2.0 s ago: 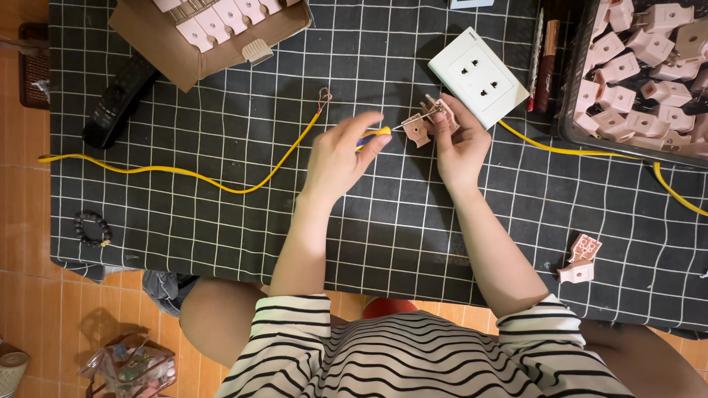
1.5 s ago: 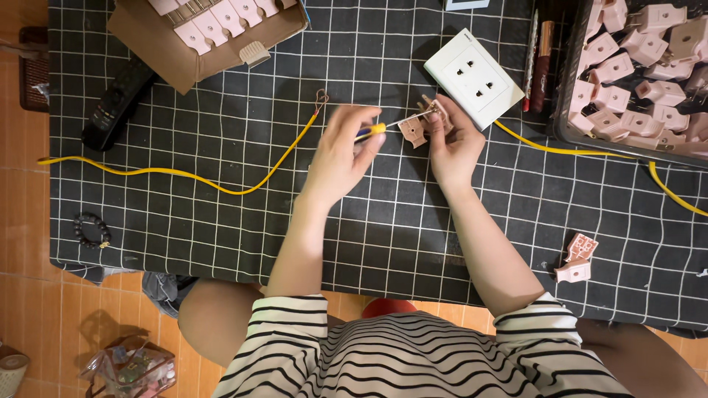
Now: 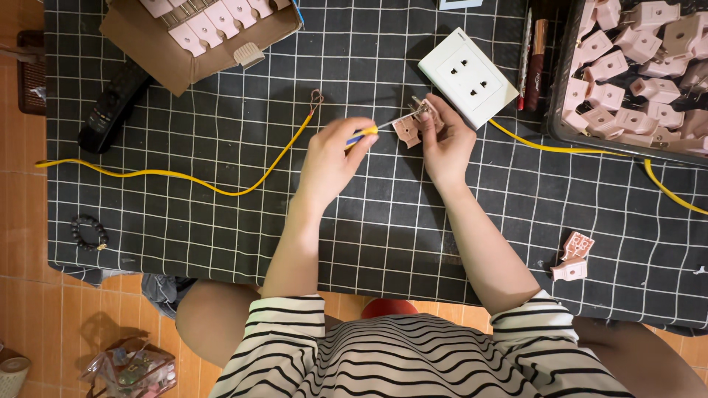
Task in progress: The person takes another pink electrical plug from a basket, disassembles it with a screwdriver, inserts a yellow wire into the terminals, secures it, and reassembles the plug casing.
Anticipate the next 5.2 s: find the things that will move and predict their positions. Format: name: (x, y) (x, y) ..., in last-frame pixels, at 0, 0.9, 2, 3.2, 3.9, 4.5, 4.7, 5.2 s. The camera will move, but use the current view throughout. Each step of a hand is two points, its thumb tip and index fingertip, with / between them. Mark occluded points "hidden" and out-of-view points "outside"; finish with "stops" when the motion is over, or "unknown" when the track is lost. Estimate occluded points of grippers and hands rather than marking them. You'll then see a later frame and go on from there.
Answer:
left hand: (373, 135)/(373, 123) (371, 138)/(380, 129) (376, 136)/(370, 134) (379, 137)/(382, 135) (373, 139)/(380, 124) (376, 138)/(373, 127) (375, 137)/(373, 128) (376, 136)/(360, 106)

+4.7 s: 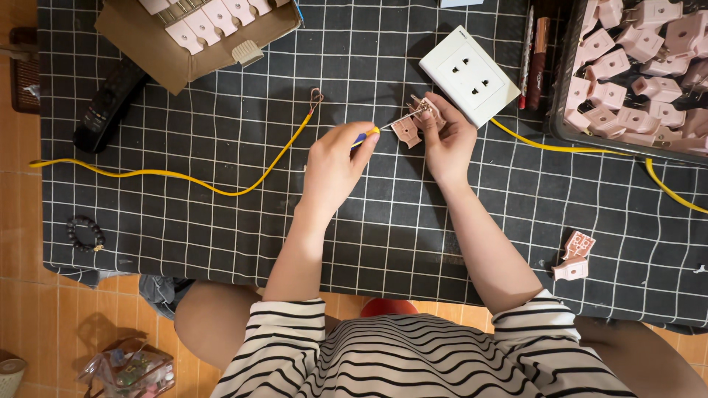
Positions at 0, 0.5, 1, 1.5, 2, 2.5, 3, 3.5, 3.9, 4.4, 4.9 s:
yellow and blue screwdriver: (373, 132) (368, 134) (369, 128) (372, 125) (370, 126) (372, 129) (364, 121) (373, 122) (354, 102) (345, 116) (345, 116)
pink plug body with prongs: (427, 112) (423, 116) (424, 111) (426, 111) (424, 109) (426, 109) (425, 110) (424, 109) (442, 107) (429, 105) (411, 115)
left hand: (377, 136)/(375, 127) (378, 135)/(361, 105) (369, 124)/(362, 93) (374, 128)/(379, 96) (375, 127)/(367, 89) (370, 128)/(372, 91) (368, 129)/(389, 105) (367, 133)/(390, 118) (361, 114)/(353, 95) (413, 145)/(401, 113) (420, 139)/(409, 104)
right hand: (427, 111)/(429, 93) (423, 114)/(425, 96) (425, 109)/(426, 93) (427, 109)/(429, 92) (428, 109)/(428, 92) (429, 110)/(430, 92) (426, 111)/(428, 93) (427, 112)/(428, 93) (445, 102)/(441, 91) (443, 110)/(430, 88) (416, 123)/(410, 96)

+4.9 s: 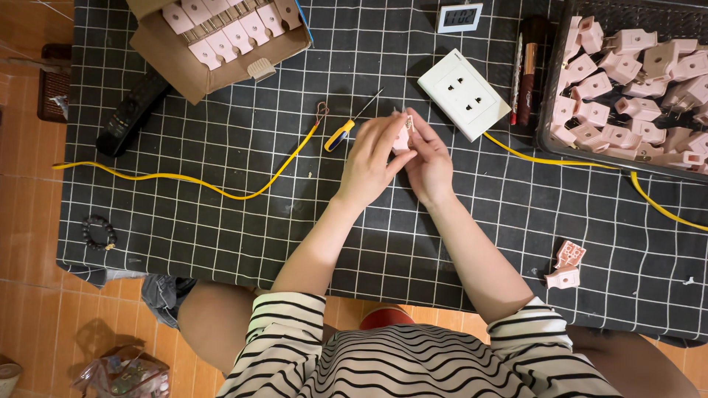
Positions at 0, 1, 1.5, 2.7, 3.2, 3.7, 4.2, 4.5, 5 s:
pink plug body with prongs: (409, 127) (410, 124) (220, 54) (271, 17) (265, 23) (259, 30) (290, 100) (371, 210) (420, 281)
pink plug cover half: (400, 138) (408, 129) (219, 58) (272, 19) (266, 25) (260, 32) (291, 101) (372, 211) (421, 282)
blue cardboard box of plugs: (225, 36) (225, 36) (225, 36) (225, 36) (225, 36) (225, 29) (245, 80) (365, 201) (434, 272)
left hand: (417, 148)/(407, 115) (405, 141)/(401, 120) (220, 73)/(207, 55) (285, 29)/(275, 33) (285, 27)/(278, 38) (261, 68)/(270, 57) (308, 133)/(310, 128) (391, 251)/(393, 244) (453, 313)/(445, 314)
right hand: (414, 135)/(409, 110) (409, 133)/(413, 111) (415, 134)/(406, 112) (413, 133)/(404, 116) (414, 133)/(403, 117) (417, 131)/(406, 116) (434, 134)/(431, 117) (496, 202)/(489, 181) (523, 295)/(520, 269)

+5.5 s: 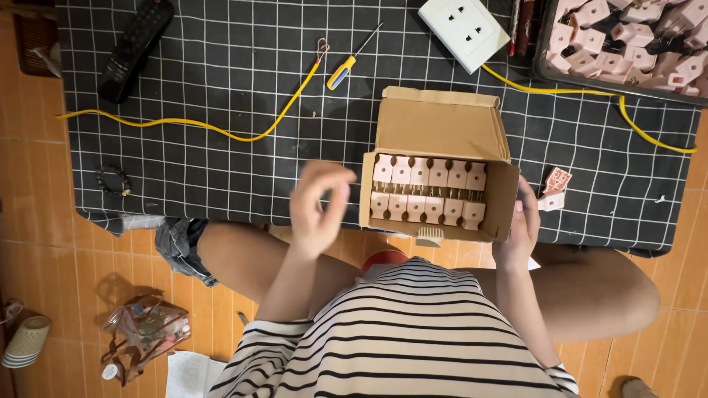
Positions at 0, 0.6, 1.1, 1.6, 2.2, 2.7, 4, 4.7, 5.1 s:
blue cardboard box of plugs: (437, 190) (441, 191) (440, 199) (439, 198) (441, 199) (438, 179) (411, 81) stops
left hand: (351, 191)/(360, 182) (376, 178)/(367, 136) (370, 180)/(389, 183) (391, 242)/(403, 216) (394, 241)/(401, 222) (391, 209)/(389, 195) (362, 112)/(376, 90) (389, 130)/(401, 132) (393, 132)/(396, 132)
right hand: (519, 206)/(515, 183) (496, 188)/(509, 152) (505, 193)/(509, 178) (478, 249)/(493, 208) (460, 256)/(472, 235) (460, 221)/(471, 208) (455, 128)/(459, 104) (406, 147)/(414, 132) (408, 140)/(409, 136)

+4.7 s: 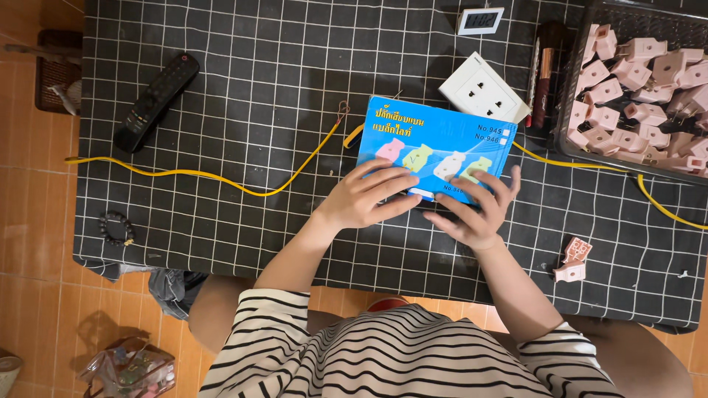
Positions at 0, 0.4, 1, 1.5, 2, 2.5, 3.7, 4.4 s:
yellow and blue screwdriver: (358, 130) (358, 130) (358, 130) (358, 130) (358, 130) (358, 130) (339, 116) (363, 134)
blue cardboard box of plugs: (436, 151) (434, 149) (436, 149) (431, 156) (421, 162) (360, 7) outside outside
white power socket with yellow cord: (483, 92) (483, 92) (483, 92) (483, 92) (483, 92) (483, 92) (483, 92) (417, 160)
yellow wire with stripped end: (218, 178) (218, 178) (218, 178) (218, 178) (218, 178) (218, 178) (218, 178) (233, 159)
left hand: (412, 195)/(425, 199) (416, 198)/(420, 198) (412, 194)/(414, 172) (387, 201)/(380, 129) (377, 208)/(388, 146) (323, 38)/outside (334, 126)/(330, 114) (365, 125)/(359, 126)
right hand: (427, 211)/(436, 197) (429, 203)/(430, 199) (435, 194)/(473, 176) (438, 203)/(479, 173) (434, 211)/(473, 180) (432, 212)/(465, 194) (462, 133)/(503, 91) (416, 187)/(417, 143)

